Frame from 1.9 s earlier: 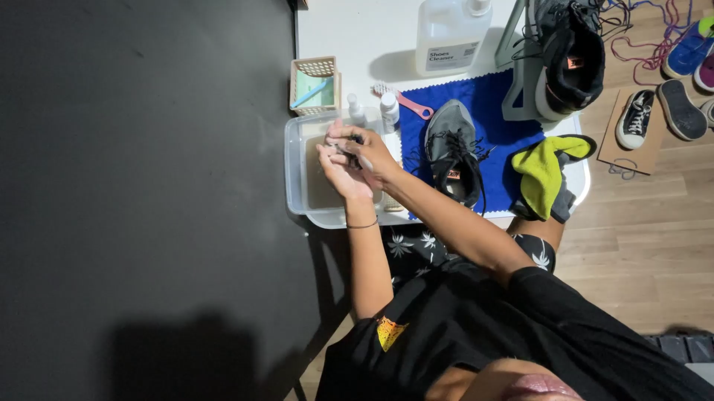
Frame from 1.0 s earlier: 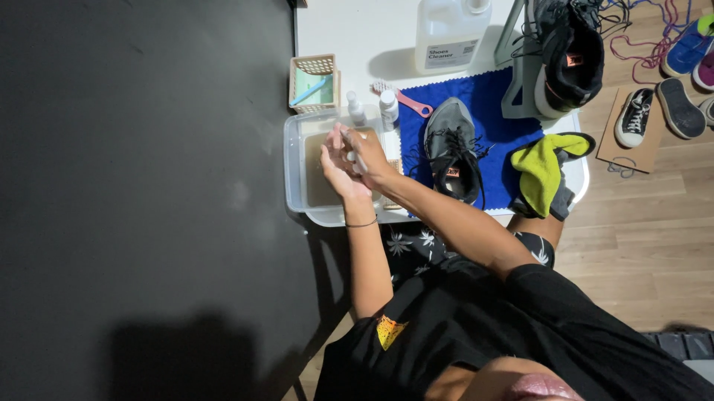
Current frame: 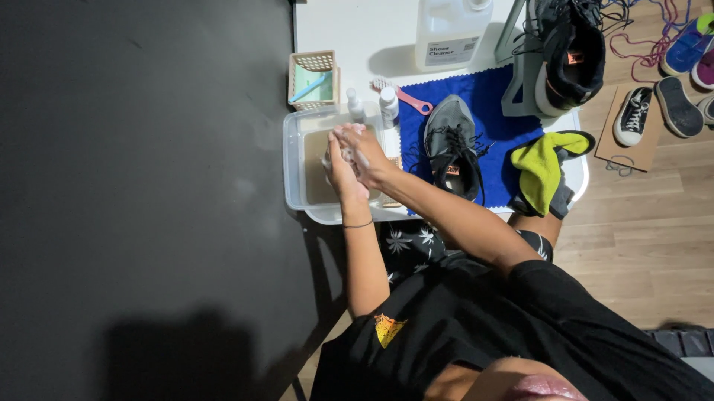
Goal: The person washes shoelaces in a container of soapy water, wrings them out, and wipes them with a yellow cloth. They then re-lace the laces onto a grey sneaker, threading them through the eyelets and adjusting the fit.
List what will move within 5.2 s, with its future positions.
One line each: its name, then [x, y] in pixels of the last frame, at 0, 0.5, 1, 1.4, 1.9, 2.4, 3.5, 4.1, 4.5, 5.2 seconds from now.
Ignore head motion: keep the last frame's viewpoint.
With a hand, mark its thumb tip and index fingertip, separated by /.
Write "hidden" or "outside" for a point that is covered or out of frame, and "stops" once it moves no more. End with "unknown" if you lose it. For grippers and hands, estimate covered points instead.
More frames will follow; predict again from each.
black shoelace: [349, 156] [358, 151] [360, 148] [342, 155] [319, 164] [330, 145] [356, 149] [350, 137] hidden hidden
left hand: [339, 141]/[339, 128] [352, 146]/[360, 157] [338, 130]/[337, 119] [329, 121]/[340, 113] [300, 142]/[309, 114] [301, 147]/[322, 126] [326, 140]/[335, 119] [318, 153]/[337, 141] [316, 153]/[339, 157] [323, 148]/[339, 152]
right hand: [337, 127]/[338, 132] [360, 102]/[360, 130] [361, 127]/[350, 128] [346, 140]/[333, 131] [338, 186]/[320, 165] [340, 150]/[323, 136] [340, 142]/[349, 165] [329, 135]/[339, 155] [328, 132]/[339, 151] [327, 124]/[338, 143]

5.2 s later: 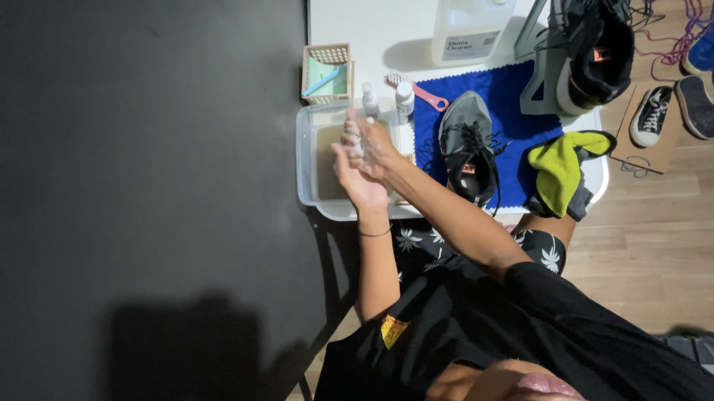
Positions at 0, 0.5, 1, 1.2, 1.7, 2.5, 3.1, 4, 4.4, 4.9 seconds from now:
black shoelace: hidden [361, 163] [353, 157] [350, 155] [345, 137] [342, 121] [346, 138] [369, 127] [401, 144] [419, 143]
left hand: [335, 139]/[351, 144] [345, 130]/[345, 129] [310, 131]/[332, 142] [304, 124]/[333, 140] [319, 136]/[333, 133] [355, 130]/[316, 117] [325, 136]/[323, 126] [339, 131]/[378, 98] [338, 118]/[366, 144] [369, 108]/[389, 124]
right hand: [339, 115]/[350, 135] [333, 129]/[346, 142] [346, 162]/[348, 171] [358, 151]/[355, 157] [317, 158]/[332, 136] [351, 113]/[342, 107] [360, 130]/[357, 121] [377, 133]/[381, 132] [396, 150]/[396, 121] [433, 148]/[432, 158]

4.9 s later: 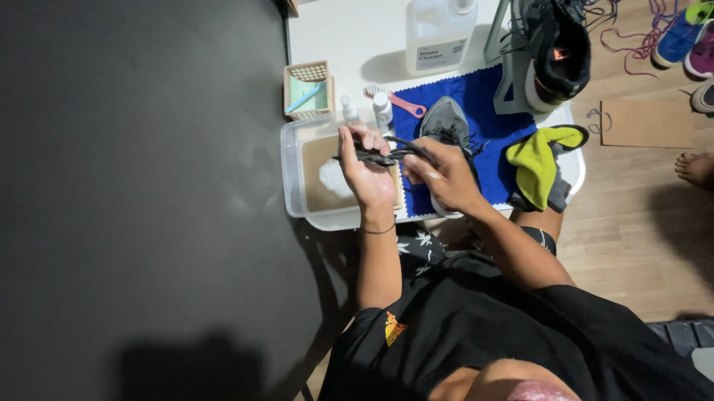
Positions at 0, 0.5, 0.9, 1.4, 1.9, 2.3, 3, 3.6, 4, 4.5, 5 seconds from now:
black shoelace: [390, 154] [504, 124] [524, 94] [461, 148] [486, 139] [516, 130] [516, 140] [545, 119] [540, 99] [505, 120] [499, 128]
left hand: [339, 124]/[360, 138] [382, 120]/[401, 124] [425, 131]/[436, 103] [442, 127]/[453, 123] [476, 113]/[487, 101] [499, 124]/[505, 115] [505, 142]/[505, 128] [464, 123]/[462, 114] [443, 121]/[443, 103] [499, 129]/[494, 113] [478, 122]/[487, 113]
right hand: [405, 158]/[404, 168] [544, 126]/[534, 130] [559, 107]/[552, 90] [460, 161]/[467, 148] [495, 154]/[476, 146] [523, 132]/[515, 133] [501, 154]/[511, 155] [562, 125]/[567, 114] [555, 108]/[556, 90] [523, 118]/[518, 101] [496, 139]/[502, 141]

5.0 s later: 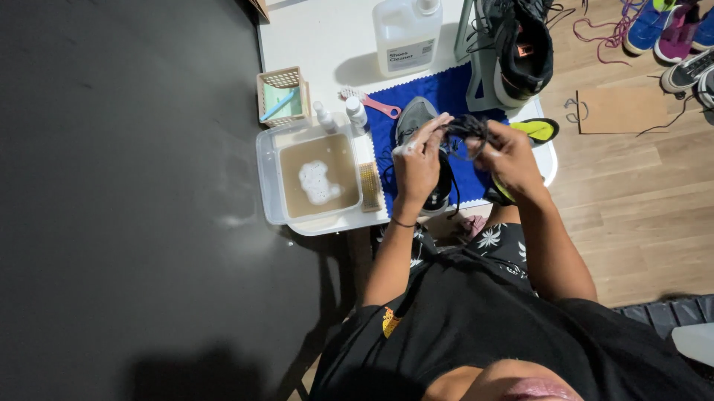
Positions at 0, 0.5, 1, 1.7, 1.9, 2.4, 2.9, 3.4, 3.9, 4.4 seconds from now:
black shoelace: [466, 131] [454, 129] [408, 137] [419, 147] [420, 149] [441, 141] hidden hidden hidden hidden
yellow and grey cloth: [524, 139] [524, 139] [524, 139] [521, 143] [522, 145] [553, 139] [484, 120] [560, 101] [508, 116] [469, 152]
left hand: [445, 127]/[452, 118] [434, 130]/[433, 108] [395, 127]/[402, 111] [388, 123]/[419, 122] [402, 123]/[416, 120] [410, 121]/[443, 104] [460, 139]/[474, 132] [502, 165]/[531, 137] [542, 183]/[463, 104] [430, 123]/[444, 155]
right hand: [466, 142]/[471, 143] [461, 135]/[463, 136] [453, 154]/[443, 138] [484, 175]/[506, 138] [508, 170]/[518, 136] [558, 159]/[574, 111] [471, 139]/[472, 108] [588, 72]/[564, 73] [522, 97]/[499, 95] [460, 160]/[457, 142]

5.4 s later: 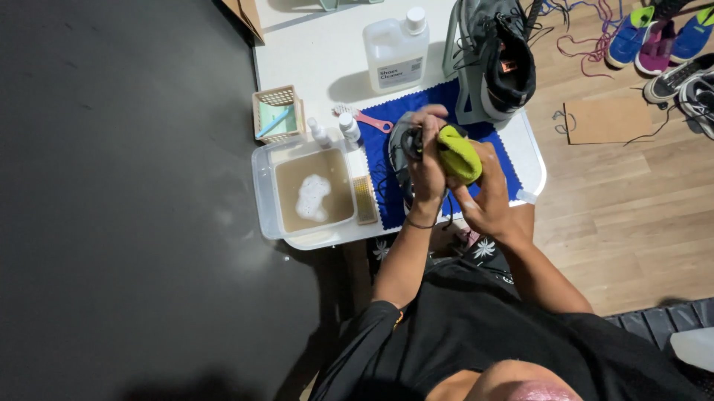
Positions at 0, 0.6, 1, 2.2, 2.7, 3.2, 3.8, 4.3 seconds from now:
black shoelace: hidden hidden hidden [440, 105] [461, 126] [447, 131] [413, 150] [362, 209]
yellow and grey cloth: [452, 153] [518, 116] [485, 141] [475, 153] [464, 174] stops
left hand: [429, 117]/[447, 119] [466, 132]/[489, 110] [461, 131]/[463, 130] [435, 104]/[437, 101] [462, 118]/[467, 117] [448, 123]/[453, 123] [356, 196]/[350, 196] [241, 317]/[237, 333]
right hand: [449, 177]/[457, 145] [522, 128]/[525, 108] [467, 158]/[480, 129] [469, 149]/[486, 131] [452, 138]/[453, 134] [443, 140]/[443, 138] [460, 113]/[455, 116] [459, 120]/[454, 116]

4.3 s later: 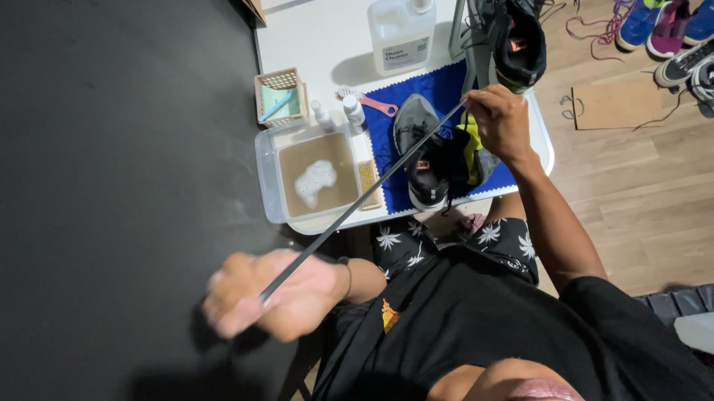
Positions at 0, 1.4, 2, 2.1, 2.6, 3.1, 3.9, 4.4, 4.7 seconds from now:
black shoelace: [368, 195] [467, 101] [400, 126] [379, 147] [335, 219] [459, 131] [500, 116] [486, 107] [469, 97]
left hand: [247, 302]/[242, 318] [463, 97]/[465, 111] [371, 142]/[364, 163] [331, 183]/[336, 206] [194, 367]/[223, 355] [350, 119]/[350, 100] [499, 101]/[502, 118] [474, 92]/[481, 115] [459, 91]/[468, 111]
right hand: [469, 104]/[464, 99] [470, 89]/[459, 93] [455, 99]/[450, 105] [457, 100]/[450, 107] [456, 103]/[449, 104] [501, 80]/[499, 79] [506, 110]/[501, 114] [493, 120]/[487, 118] [493, 133]/[487, 129]

